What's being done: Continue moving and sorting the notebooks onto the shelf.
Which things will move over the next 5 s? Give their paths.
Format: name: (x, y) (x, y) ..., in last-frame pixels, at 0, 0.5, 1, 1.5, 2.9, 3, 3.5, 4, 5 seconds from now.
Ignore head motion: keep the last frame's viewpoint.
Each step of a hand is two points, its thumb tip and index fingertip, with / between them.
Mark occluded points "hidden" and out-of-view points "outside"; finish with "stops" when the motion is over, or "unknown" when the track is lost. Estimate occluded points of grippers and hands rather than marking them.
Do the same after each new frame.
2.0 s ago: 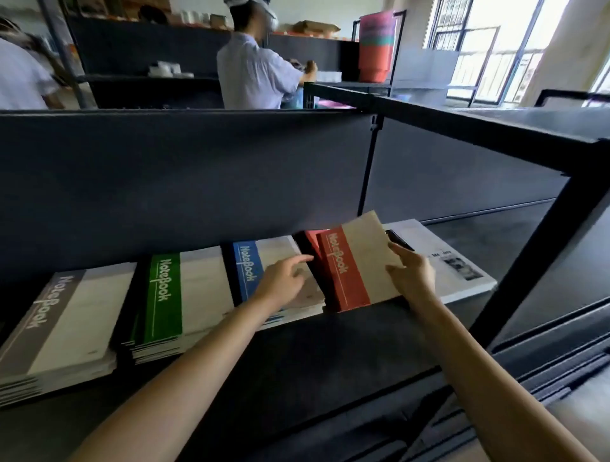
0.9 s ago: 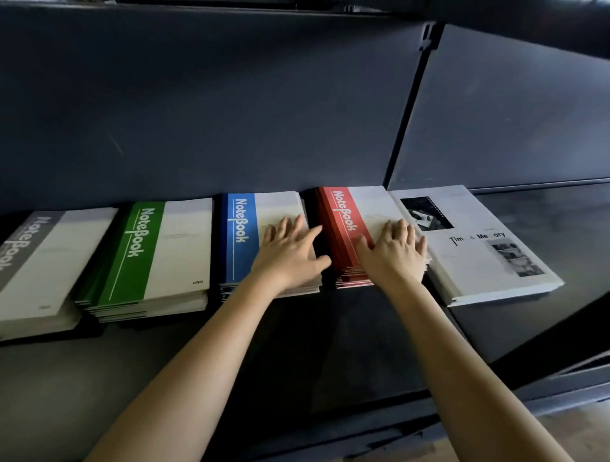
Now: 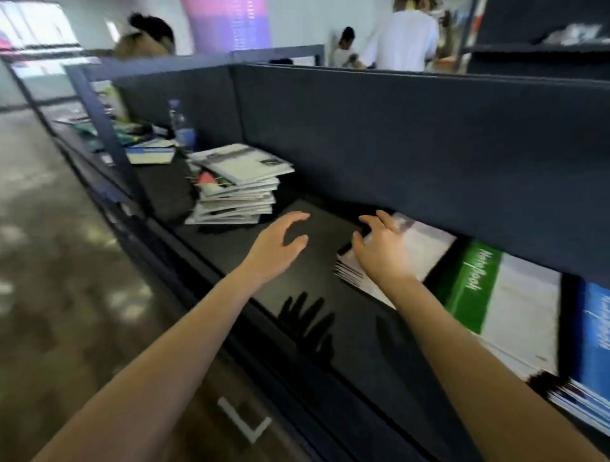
white Time & Memory notebook with two small photos: (241, 162) (241, 162) (232, 157) (236, 159) (194, 215) (189, 215) (184, 215) (184, 213) (197, 251)
blue and white notebook: hidden hidden hidden hidden (220, 153) (220, 153) (229, 159) (231, 157) (178, 203)
green and white notebook: hidden hidden hidden hidden (219, 171) (219, 171) (219, 171) (219, 171) (239, 167)
left hand: (307, 233)/(310, 213) (217, 201)/(220, 184) (200, 175)/(191, 160) (204, 168)/(204, 165) (167, 210)/(151, 175) (161, 211)/(145, 178) (153, 211)/(135, 180) (156, 209)/(138, 176) (162, 207)/(146, 187)
right hand: (357, 232)/(363, 215) (266, 194)/(273, 182) (225, 177)/(239, 168) (226, 173)/(243, 176) (234, 174)/(244, 166) (232, 171)/(245, 158) (228, 175)/(248, 175) (246, 174)/(250, 169) (242, 195)/(253, 182)

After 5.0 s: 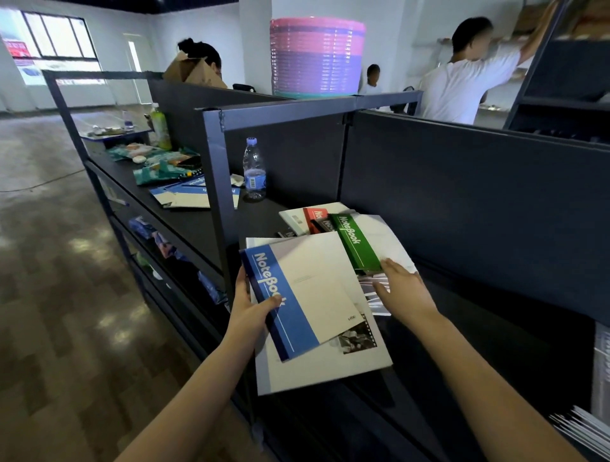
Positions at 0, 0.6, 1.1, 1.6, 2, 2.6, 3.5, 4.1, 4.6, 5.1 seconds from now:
white Time & Memory notebook with two small photos: (324, 362) (325, 369) (292, 377) (369, 408) outside outside outside hidden outside outside
blue and white notebook: (303, 293) (301, 299) (260, 270) (327, 265) (447, 290) outside outside outside outside outside
green and white notebook: (372, 243) (375, 245) (311, 301) (369, 320) (509, 366) outside outside stops
left hand: (282, 298)/(253, 265) (276, 303)/(252, 266) (282, 293)/(258, 262) (346, 308)/(330, 257) (476, 344)/(462, 282) outside outside outside outside outside
right hand: (375, 280)/(382, 259) (389, 272)/(385, 264) (307, 352)/(308, 349) (405, 315)/(436, 288) (549, 371)/(606, 340) outside outside outside outside outside

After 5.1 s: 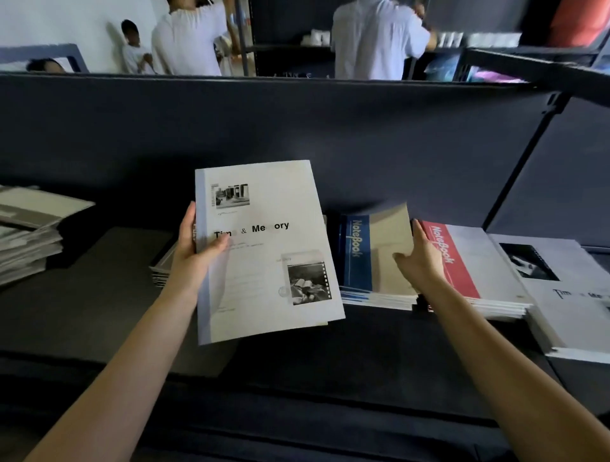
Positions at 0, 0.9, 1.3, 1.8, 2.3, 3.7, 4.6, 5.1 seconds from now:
white Time & Memory notebook with two small photos: (267, 250) (434, 247) (516, 273) (502, 288) (518, 275) (585, 291) hidden hidden
left hand: (227, 237)/(197, 203) (400, 224)/(384, 182) (477, 242)/(457, 211) (475, 272)/(460, 241) (478, 273)/(460, 247) (401, 236)/(399, 217) (125, 254)/(124, 238) outside
right hand: (398, 254)/(407, 219) (465, 262)/(478, 241) (578, 310)/outside (486, 304)/(516, 295) (489, 316)/(506, 291) (429, 235)/(426, 228) (148, 254)/(159, 225) (16, 249)/(33, 222)

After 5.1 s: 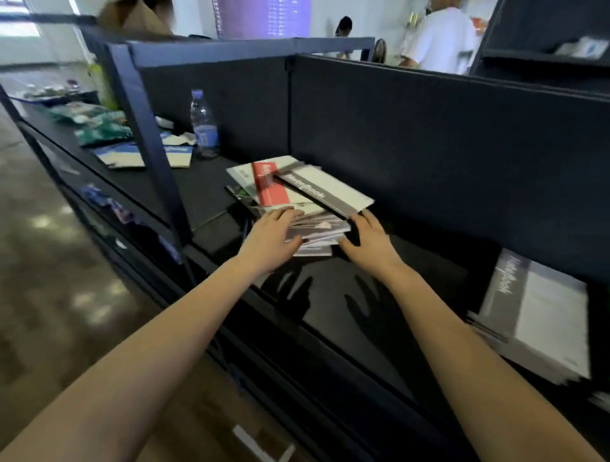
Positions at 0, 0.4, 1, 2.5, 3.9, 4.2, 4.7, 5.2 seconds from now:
gray and white notebook: (326, 189) (326, 189) (310, 180) (277, 172) (299, 193) (339, 220) (428, 247) (574, 317)
red and white notebook: (278, 186) (278, 186) (278, 186) (247, 169) (268, 172) (318, 171) (400, 195) (518, 264)
Time & Memory notebook with beach photo: (248, 181) (248, 181) (248, 181) (248, 181) (318, 247) (333, 286) (402, 324) (496, 380)
left hand: (298, 236)/(298, 215) (271, 228)/(271, 205) (238, 205)/(240, 183) (254, 204)/(245, 173) (277, 188)/(252, 146) (314, 203)/(301, 154) (398, 226)/(372, 179) (510, 291)/(483, 230)
right hand: (338, 236)/(349, 211) (329, 225)/(342, 197) (317, 195)/(317, 189) (258, 193)/(268, 188) (318, 209)/(315, 197) (353, 212)/(357, 221) (459, 251)/(474, 227) outside

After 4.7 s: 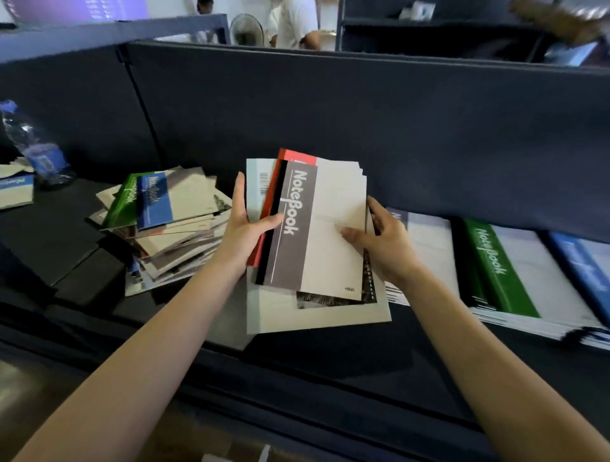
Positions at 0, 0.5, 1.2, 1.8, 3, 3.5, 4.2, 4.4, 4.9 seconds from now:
gray and white notebook: (315, 231) (433, 254) (405, 245) hidden (404, 250) stops
red and white notebook: (278, 186) (405, 227) (307, 279) (420, 252) outside outside outside outside outside
Time & Memory notebook with beach photo: (316, 307) (433, 335) (325, 363) (431, 336) outside outside outside outside outside
left hand: (282, 219)/(245, 175) (390, 251)/(358, 201) (260, 300)/(223, 248) (365, 263)/(341, 212) outside/(595, 222) outside/(582, 217) outside outside outside
right hand: (341, 228)/(349, 201) (474, 254)/(478, 243) (441, 246)/(431, 226) (480, 222)/(443, 223) outside outside outside outside outside

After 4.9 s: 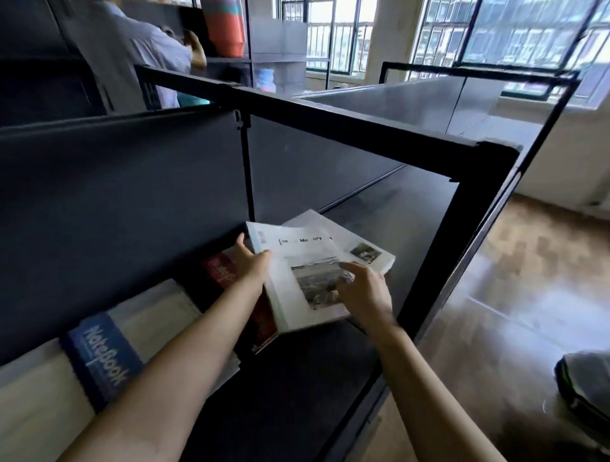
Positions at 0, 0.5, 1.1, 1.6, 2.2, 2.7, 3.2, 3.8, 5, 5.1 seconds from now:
Time & Memory notebook with beach photo: (307, 272) (313, 267) (328, 245) (329, 250) (329, 250) hidden hidden hidden hidden hidden
left hand: (268, 248)/(243, 232) (269, 260)/(251, 242) (272, 267)/(262, 249) (272, 268)/(267, 250) (144, 312)/(133, 287) outside unknown
right hand: (343, 276)/(340, 260) (294, 288)/(306, 275) (318, 275)/(314, 262) (319, 268)/(313, 262) (162, 291)/(163, 270) outside unknown

